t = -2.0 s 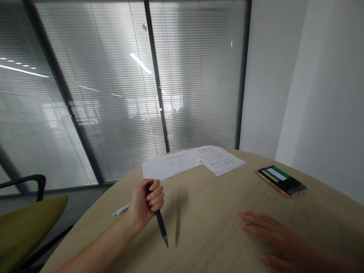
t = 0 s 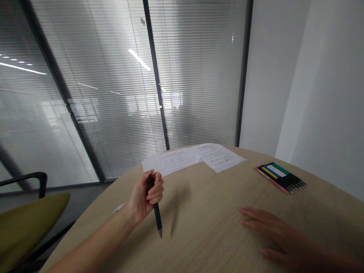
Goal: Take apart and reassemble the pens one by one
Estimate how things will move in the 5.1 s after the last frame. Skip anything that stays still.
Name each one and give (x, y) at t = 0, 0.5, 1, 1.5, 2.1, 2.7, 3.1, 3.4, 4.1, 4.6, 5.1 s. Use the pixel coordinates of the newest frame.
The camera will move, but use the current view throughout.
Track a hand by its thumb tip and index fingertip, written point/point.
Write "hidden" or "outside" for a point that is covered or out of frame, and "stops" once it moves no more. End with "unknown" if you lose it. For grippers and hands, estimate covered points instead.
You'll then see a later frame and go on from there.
black pen barrel: (156, 206) (178, 214) (187, 212) (215, 197) (218, 192) (216, 191) (217, 195) (214, 192) (213, 190) stops
silver pen tip cone: (161, 234) (189, 245) hidden hidden hidden (236, 188) (238, 195) (235, 191) (235, 190) stops
left hand: (156, 171)/(156, 181) (168, 180)/(177, 184) (180, 200)/(182, 195) (199, 210)/(197, 216) (201, 195)/(202, 198) (200, 192)/(196, 204) (200, 192)/(197, 202) (199, 190)/(195, 201) stops
right hand: (263, 255)/(242, 225) (250, 249)/(232, 227) (207, 236)/(207, 240) (234, 186)/(235, 199) (237, 185)/(243, 201) (234, 189)/(233, 190) (235, 188)/(241, 202) (234, 191)/(237, 196) (233, 190)/(233, 196) (234, 190)/(237, 197) (235, 189)/(236, 195)

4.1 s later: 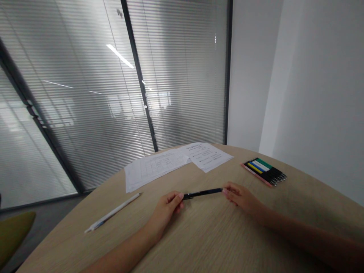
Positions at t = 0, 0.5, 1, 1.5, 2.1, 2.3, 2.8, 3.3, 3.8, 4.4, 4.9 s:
black pen barrel: (202, 193) (202, 194) (201, 192) (193, 187) (209, 211) (212, 216) (214, 218) stops
silver pen tip cone: (224, 190) (224, 190) (222, 188) (228, 181) (227, 181) (225, 184) (219, 201) (215, 235) stops
left hand: (185, 193)/(183, 206) (185, 194)/(182, 206) (185, 193)/(182, 205) (176, 188)/(176, 201) (191, 208)/(187, 218) (192, 221)/(194, 221) (194, 222)/(197, 218) (209, 244)/(213, 241) (207, 241)/(210, 242) (208, 243)/(210, 247) (207, 241)/(208, 246)
right hand: (222, 191)/(222, 196) (222, 190)/(226, 197) (223, 189)/(225, 194) (228, 184)/(226, 185) (228, 181)/(229, 191) (226, 185)/(226, 190) (223, 202)/(221, 202) (217, 236)/(216, 236) stops

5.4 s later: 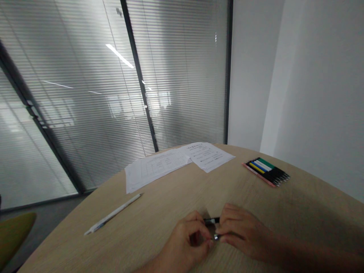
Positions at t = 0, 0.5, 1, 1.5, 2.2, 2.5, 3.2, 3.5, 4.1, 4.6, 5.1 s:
black pen barrel: (214, 221) (214, 221) (214, 221) (214, 221) (214, 221) (214, 221) (214, 221) (214, 221) (217, 221) (208, 209) (207, 207)
silver pen tip cone: (217, 237) (218, 218) (225, 190) (232, 189) (228, 187) stops
small metal pen spring: (213, 239) (210, 239) hidden hidden (197, 202) (210, 189) (217, 189) stops
pen ink refill: hidden hidden hidden hidden hidden hidden hidden hidden (240, 217) (228, 211) (229, 210)
left hand: (210, 244)/(211, 249) (207, 241)/(206, 247) (206, 237)/(206, 242) (207, 236)/(207, 241) (193, 202)/(195, 205) (207, 190)/(207, 191) (213, 189)/(214, 190) (213, 186)/(213, 186) (198, 229)/(198, 223) (188, 207)/(189, 213) (186, 202)/(184, 211)
right hand: (220, 238)/(220, 242) (220, 219)/(225, 224) (228, 189)/(228, 191) (237, 190)/(232, 192) (231, 190)/(227, 189) (230, 189)/(226, 188) (230, 189)/(225, 188) (229, 189)/(223, 183) (233, 206)/(237, 209) (235, 215)/(236, 218) (231, 209)/(228, 208)

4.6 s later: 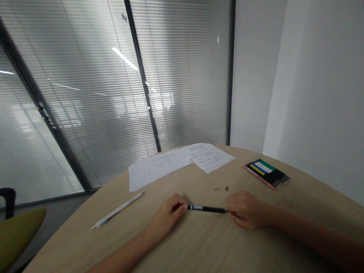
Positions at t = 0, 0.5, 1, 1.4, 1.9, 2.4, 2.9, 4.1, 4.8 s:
black pen barrel: (204, 209) (204, 206) (195, 195) (182, 187) (183, 187) (190, 193) (195, 201) (184, 188) (182, 186)
pen ink refill: (227, 212) (228, 211) (221, 196) (215, 188) (215, 194) (215, 193) (215, 192) (214, 190) (214, 186)
left hand: (187, 206)/(188, 212) (185, 201)/(183, 210) (178, 192)/(175, 204) (165, 185)/(166, 194) (167, 185)/(168, 196) (174, 188)/(176, 197) (179, 192)/(181, 198) (169, 189)/(170, 188) (167, 187)/(168, 187)
right hand: (233, 215)/(234, 218) (230, 209)/(227, 209) (230, 200)/(230, 203) (231, 190)/(234, 195) (229, 201)/(233, 206) (227, 200)/(234, 204) (227, 199)/(228, 201) (227, 193)/(228, 196) (230, 191)/(230, 193)

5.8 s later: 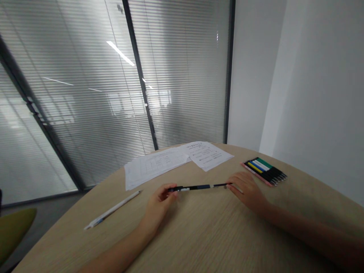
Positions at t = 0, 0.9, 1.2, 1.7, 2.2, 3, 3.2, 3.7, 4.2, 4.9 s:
black pen barrel: (191, 188) (197, 193) (186, 180) (191, 186) (191, 191) stops
pen ink refill: (214, 186) (221, 184) (199, 161) (209, 173) (210, 183) (209, 184) (209, 184) (209, 186) (212, 188) (212, 187)
left hand: (177, 192)/(177, 188) (184, 203)/(188, 198) (179, 197)/(183, 197) (181, 198)/(184, 199) stops
right hand: (229, 185)/(228, 187) (229, 190)/(219, 183) (224, 191)/(217, 183) (222, 190)/(216, 186) (220, 190)/(218, 191) (218, 190)/(217, 191) (217, 192)/(215, 191) (219, 186)/(217, 187) stops

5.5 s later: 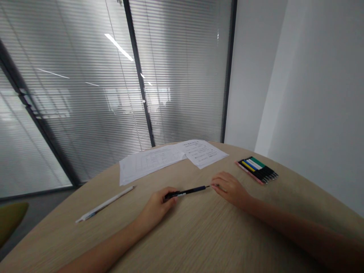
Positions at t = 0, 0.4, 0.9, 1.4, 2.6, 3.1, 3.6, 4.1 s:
black pen barrel: (185, 192) (187, 195) (188, 192) (182, 187) (187, 195) (188, 196) (189, 199) (190, 200)
silver pen tip cone: hidden hidden hidden (218, 183) (210, 190) (212, 192) stops
small metal pen spring: (209, 186) (211, 190) (211, 186) (202, 178) hidden hidden hidden hidden
left hand: (176, 198)/(179, 194) (177, 201)/(181, 198) (176, 199)/(179, 196) (174, 195)/(176, 193) (177, 201)/(181, 198) (177, 202)/(180, 198) (178, 206)/(181, 202) (178, 207)/(180, 204)
right hand: (214, 186)/(212, 187) (213, 191)/(211, 193) (218, 188)/(211, 184) (218, 183)/(216, 185) (212, 192)/(210, 190) (210, 195)/(210, 193) (211, 192)/(213, 197) (212, 191)/(219, 200)

